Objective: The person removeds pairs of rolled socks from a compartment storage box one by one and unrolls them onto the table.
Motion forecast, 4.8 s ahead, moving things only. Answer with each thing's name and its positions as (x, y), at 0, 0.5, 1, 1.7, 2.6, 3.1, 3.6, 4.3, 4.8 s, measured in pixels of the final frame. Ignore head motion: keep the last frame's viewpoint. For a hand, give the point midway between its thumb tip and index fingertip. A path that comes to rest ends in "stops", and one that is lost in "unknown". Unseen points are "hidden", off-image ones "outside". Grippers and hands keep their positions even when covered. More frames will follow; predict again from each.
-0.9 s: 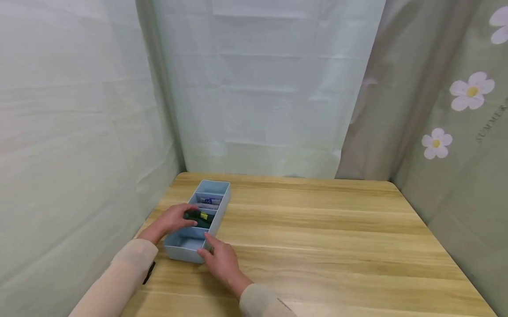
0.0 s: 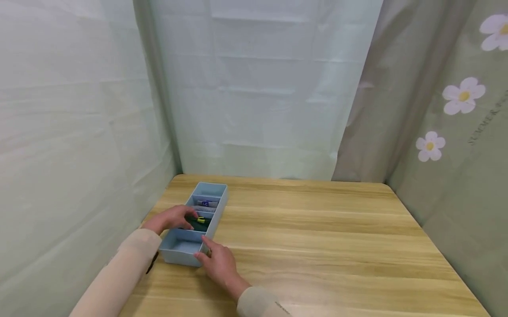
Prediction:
dark green sock with yellow marks: (202, 221) (202, 222) (202, 220) (199, 214) (220, 192) (247, 194) (267, 198) (273, 198) (275, 200)
dark green sock with yellow marks: (199, 225) (194, 226) (194, 224) (184, 222) (205, 201) (238, 203) (265, 208) (273, 209) (282, 211)
left hand: (186, 225) (186, 226) (186, 225) (184, 219) (207, 197) (235, 201) (252, 199) (259, 205) (265, 209)
right hand: (189, 245) (189, 245) (189, 244) (189, 245) (220, 214) (243, 198) (265, 201) (274, 202) (273, 202)

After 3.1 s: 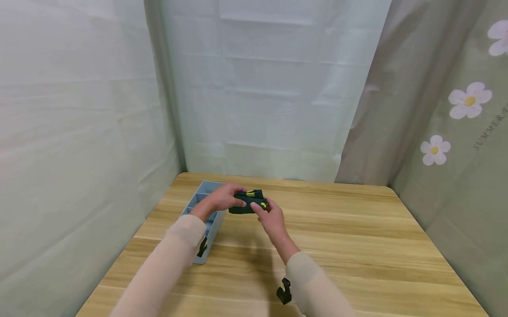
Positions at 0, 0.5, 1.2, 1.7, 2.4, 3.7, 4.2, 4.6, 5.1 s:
dark green sock with yellow marks: (251, 195) (271, 199) (277, 199) (279, 202) (276, 233) (286, 232) (294, 235) (306, 243) (319, 254)
dark green sock with yellow marks: (248, 205) (270, 209) (277, 210) (285, 212) (283, 225) (287, 219) (296, 222) (308, 230) (320, 240)
left hand: (239, 201) (256, 200) (263, 206) (269, 210) (271, 211) (270, 215) (277, 219) (289, 226) (301, 235)
right hand: (247, 199) (269, 203) (278, 204) (277, 203) (272, 217) (287, 213) (296, 214) (306, 224) (318, 233)

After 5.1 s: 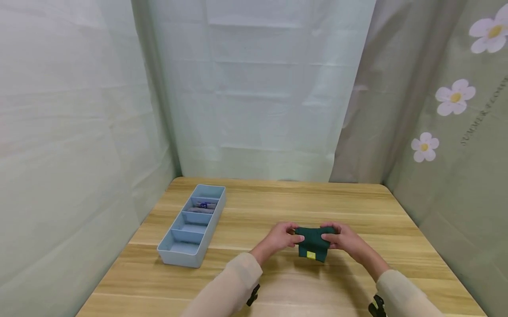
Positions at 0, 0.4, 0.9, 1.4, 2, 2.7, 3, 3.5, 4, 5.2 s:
dark green sock with yellow marks: (313, 253) (319, 258) (320, 260) (321, 258) (320, 257) (321, 256) (320, 256) (321, 255) (321, 255) (321, 250)
dark green sock with yellow marks: (314, 239) (319, 244) (320, 247) (321, 245) (318, 243) (317, 241) (317, 241) (317, 241) (317, 240) (315, 235)
left hand: (295, 234) (300, 240) (303, 244) (303, 242) (298, 239) (298, 247) (302, 251) (302, 254) (302, 257) (305, 258)
right hand: (312, 232) (318, 238) (320, 241) (318, 243) (316, 246) (315, 243) (315, 242) (315, 239) stops

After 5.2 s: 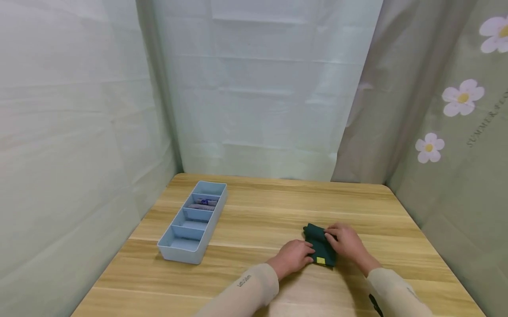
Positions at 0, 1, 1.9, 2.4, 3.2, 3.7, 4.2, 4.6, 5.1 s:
dark green sock with yellow marks: (321, 250) (321, 247) (321, 242) (321, 241) (320, 238) stops
right hand: (317, 235) (315, 228) (313, 218) (311, 219) (313, 213) (312, 210) (307, 212) stops

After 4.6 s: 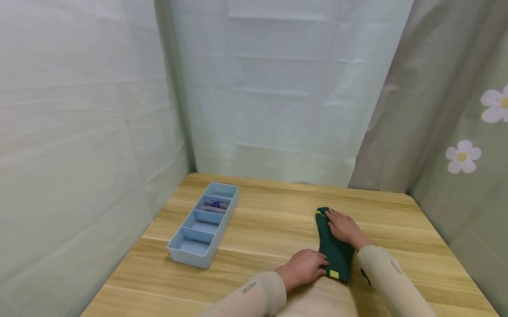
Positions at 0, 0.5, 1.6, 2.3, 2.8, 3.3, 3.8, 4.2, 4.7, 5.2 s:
left hand: (318, 271) (319, 271) (298, 258) (300, 250) (299, 252) (292, 243) (293, 236) (302, 247) (301, 237) (305, 235)
right hand: (319, 219) (319, 217) (343, 233) (340, 235) (344, 245) (349, 257) (347, 250) (344, 258) (343, 265) (333, 262)

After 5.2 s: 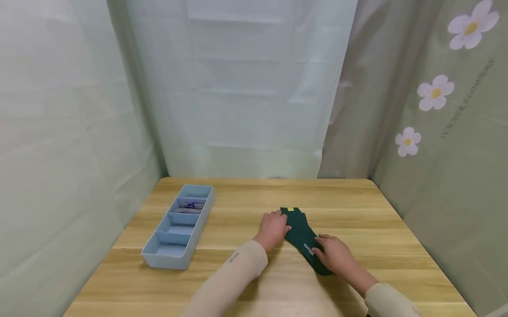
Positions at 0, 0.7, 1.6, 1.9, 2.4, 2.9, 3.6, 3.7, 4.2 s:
dark green sock with yellow marks: (303, 238) (304, 229) (304, 237) (305, 237) (306, 237) (306, 237) (307, 237) (308, 237) (315, 237)
left hand: (280, 226) (289, 236) (276, 231) (276, 232) (280, 232) (278, 234) (278, 234) (278, 234) (283, 238)
right hand: (306, 247) (296, 250) (308, 231) (306, 232) (307, 231) (307, 231) (306, 227) (309, 227) (315, 227)

